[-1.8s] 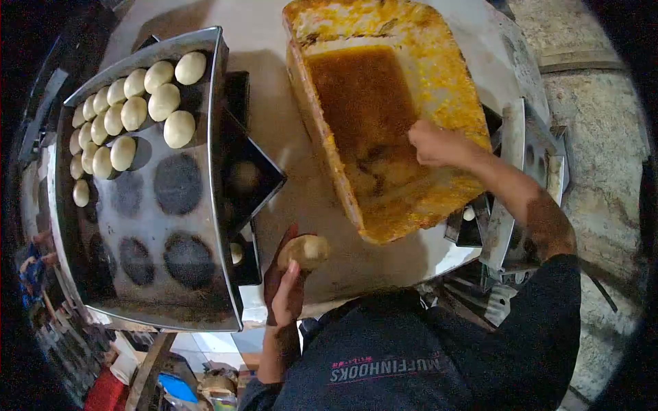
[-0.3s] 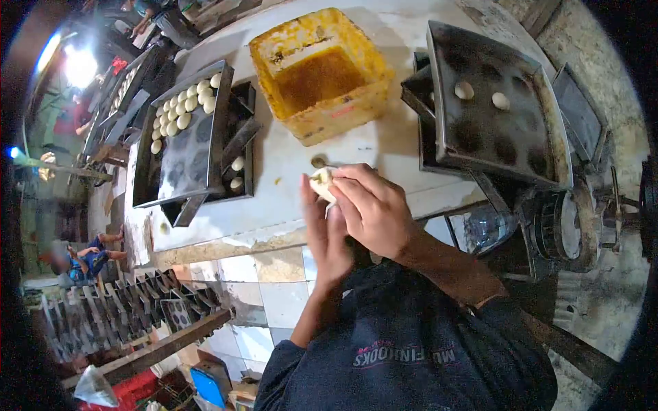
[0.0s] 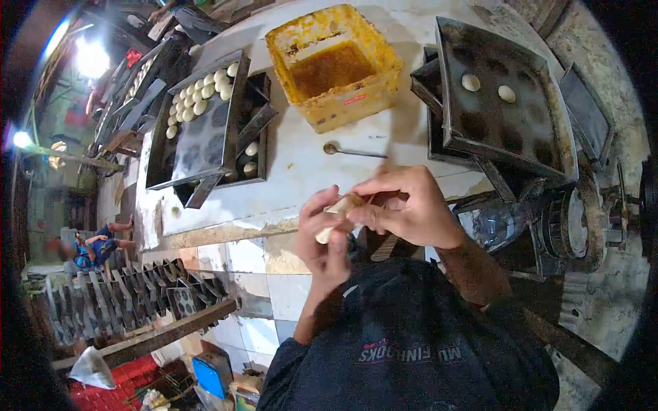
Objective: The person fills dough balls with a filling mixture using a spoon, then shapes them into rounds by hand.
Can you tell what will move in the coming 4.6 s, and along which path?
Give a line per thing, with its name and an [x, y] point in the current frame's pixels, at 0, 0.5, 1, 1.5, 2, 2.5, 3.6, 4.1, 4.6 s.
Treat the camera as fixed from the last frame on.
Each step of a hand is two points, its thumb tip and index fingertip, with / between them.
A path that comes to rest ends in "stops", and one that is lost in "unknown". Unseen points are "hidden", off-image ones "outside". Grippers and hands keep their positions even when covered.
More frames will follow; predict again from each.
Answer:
metal spoon: [350, 152] [350, 152] [350, 152] [350, 152] [350, 152] [350, 152] [350, 152] [345, 151] [352, 78]
pale dough ball: [338, 215] [246, 230] [291, 214] [477, 154] [477, 113] stops
pale dough ball: [226, 92] [226, 92] [226, 92] [226, 92] [226, 92] [216, 75] [358, 199] [265, 149] [268, 126]
left hand: [340, 232]/[329, 202] [200, 241]/[220, 221] [310, 187]/[296, 166] [476, 171]/[470, 145] [268, 116]/[261, 108] [224, 78]/[213, 77] [352, 200]/[364, 197] [259, 151]/[273, 144] [258, 126]/[272, 125]
right hand: [353, 222]/[355, 200] [221, 223]/[223, 209] [293, 190]/[289, 182] [487, 117]/[478, 109] [472, 82]/[465, 53] [297, 126]/[296, 118] [382, 172]/[373, 168] [355, 149]/[353, 144] [362, 74]/[362, 75]

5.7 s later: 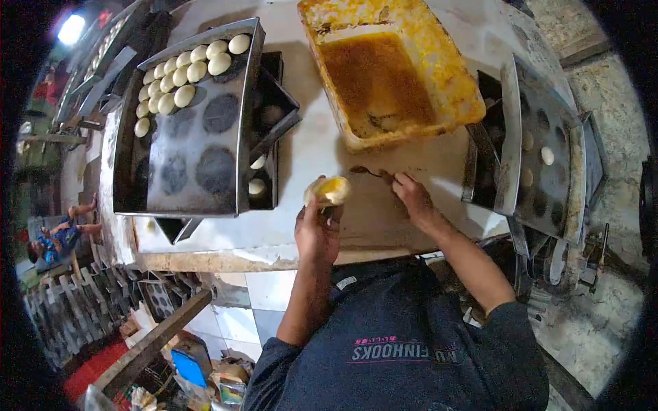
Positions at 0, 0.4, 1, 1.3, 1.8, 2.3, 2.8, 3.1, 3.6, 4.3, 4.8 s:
pale dough ball: [328, 191] [421, 267] [412, 355] [345, 370] [373, 311] [543, 235] [562, 172] stops
pale dough ball: [184, 96] [184, 96] [184, 96] [184, 96] [184, 96] [184, 96] [184, 96] [184, 96] [225, 98] [517, 334] [410, 265]
left hand: [313, 195]/[323, 183] [437, 291]/[405, 262] [434, 362]/[436, 360] outside/[351, 381] [447, 336]/[424, 313] [549, 272]/[551, 243] [499, 219]/[495, 197] [186, 114]/[176, 117] [243, 114]/[200, 86] [519, 341]/[523, 298] [396, 264]/[406, 253]
right hand: [394, 190]/[384, 174] [435, 298]/[444, 278] [433, 383]/[443, 378] [357, 397]/[358, 391] [417, 337]/[411, 322] [578, 238]/[567, 231] [565, 179]/[576, 160] [578, 194]/[581, 183] [417, 223]/[403, 206] [531, 328]/[528, 314] [425, 218]/[410, 209]

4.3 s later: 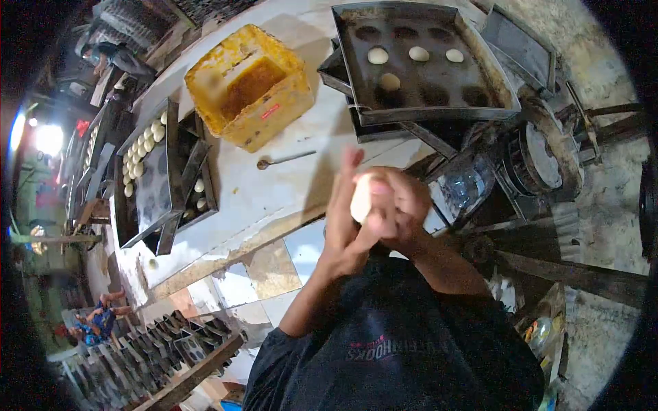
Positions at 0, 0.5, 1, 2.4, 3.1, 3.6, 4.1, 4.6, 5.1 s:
metal spoon: [284, 159] [284, 159] [233, 119] [246, 153] [279, 164] stops
pale dough ball: [364, 199] [263, 195] [200, 180] [217, 171] [273, 183] [256, 244] [201, 281] [238, 249] [419, 145]
left hand: [386, 212]/[361, 161] [247, 196]/[263, 189] [188, 181]/[199, 172] [197, 170]/[210, 163] [288, 186]/[259, 174] [237, 271]/[237, 240] [171, 305]/[180, 272] [240, 253]/[222, 195] [441, 137]/[434, 133]
right hand: [375, 181]/[365, 170] [261, 156]/[259, 158] [248, 116]/[232, 114] [262, 163]/[247, 153] [268, 190]/[270, 175] [259, 243]/[257, 223] [180, 285]/[169, 273] [227, 248]/[220, 232] [429, 120]/[421, 107]

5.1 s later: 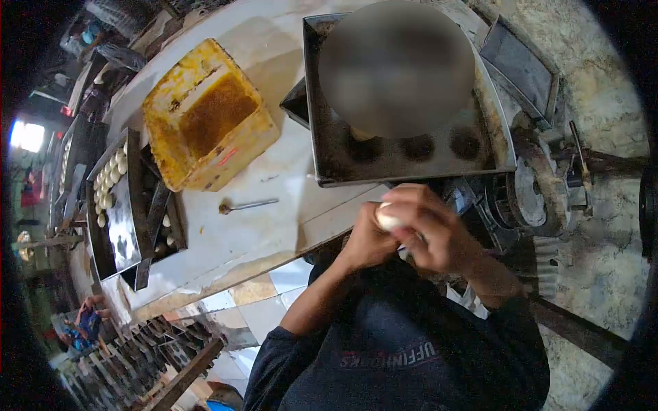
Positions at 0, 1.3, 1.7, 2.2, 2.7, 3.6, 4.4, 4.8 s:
metal spoon: [247, 206] [247, 206] [247, 206] [247, 206] [240, 209] [243, 144] [209, 212] [248, 201]
pale dough ball: [389, 216] [417, 135] stops
pale dough ball: [108, 201] [108, 201] [264, 229] [289, 235] [224, 251] [205, 235] [213, 222] [217, 231]
left hand: [413, 225]/[406, 215] [95, 203]/[95, 207] [207, 317]/[182, 260] [272, 298]/[279, 276] [169, 263]/[183, 250] [161, 228]/[177, 216] [172, 229]/[184, 220] [178, 252]/[185, 233]
right hand: [397, 228]/[391, 211] [171, 233]/[170, 222] [210, 307]/[185, 283] [269, 274]/[262, 262] [245, 204]/[240, 194] [248, 131]/[253, 127] [224, 218]/[206, 207] [208, 234]/[206, 228]

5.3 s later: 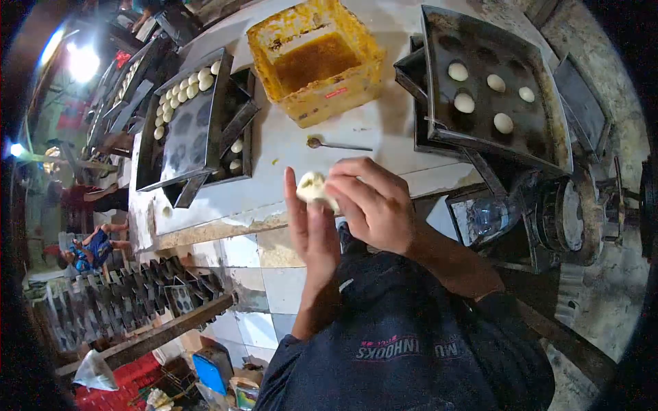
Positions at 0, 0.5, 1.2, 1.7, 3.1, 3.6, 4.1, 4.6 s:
metal spoon: [337, 145] [337, 145] [337, 145] [337, 145] [338, 140] [506, 99] [494, 105] [318, 150]
pale dough ball: [316, 189] [237, 226] [343, 188] [509, 168] [537, 129] stops
left hand: [314, 205]/[294, 172] [243, 225]/[210, 209] [400, 189]/[370, 113] [529, 179]/[522, 173] [261, 269]/[272, 276] [347, 257]/[350, 263] [364, 249]/[372, 260] [262, 312]/[279, 315]
right hand: [333, 192]/[336, 182] [227, 244]/[219, 221] [369, 189]/[366, 164] [532, 162]/[532, 143] [352, 144]/[340, 132] [520, 106]/[512, 94] [515, 113]/[505, 97] [326, 158]/[320, 149]

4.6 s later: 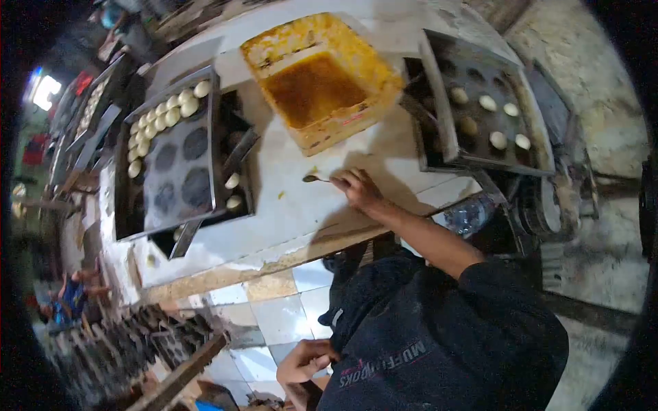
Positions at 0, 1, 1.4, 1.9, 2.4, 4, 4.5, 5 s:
left hand: [328, 360]/[338, 357] [412, 333]/[414, 325] outside/[360, 408] unknown
right hand: [341, 187]/[334, 179] [476, 140]/[464, 127] [409, 253]/[409, 226] [316, 362]/[313, 355] outside unknown

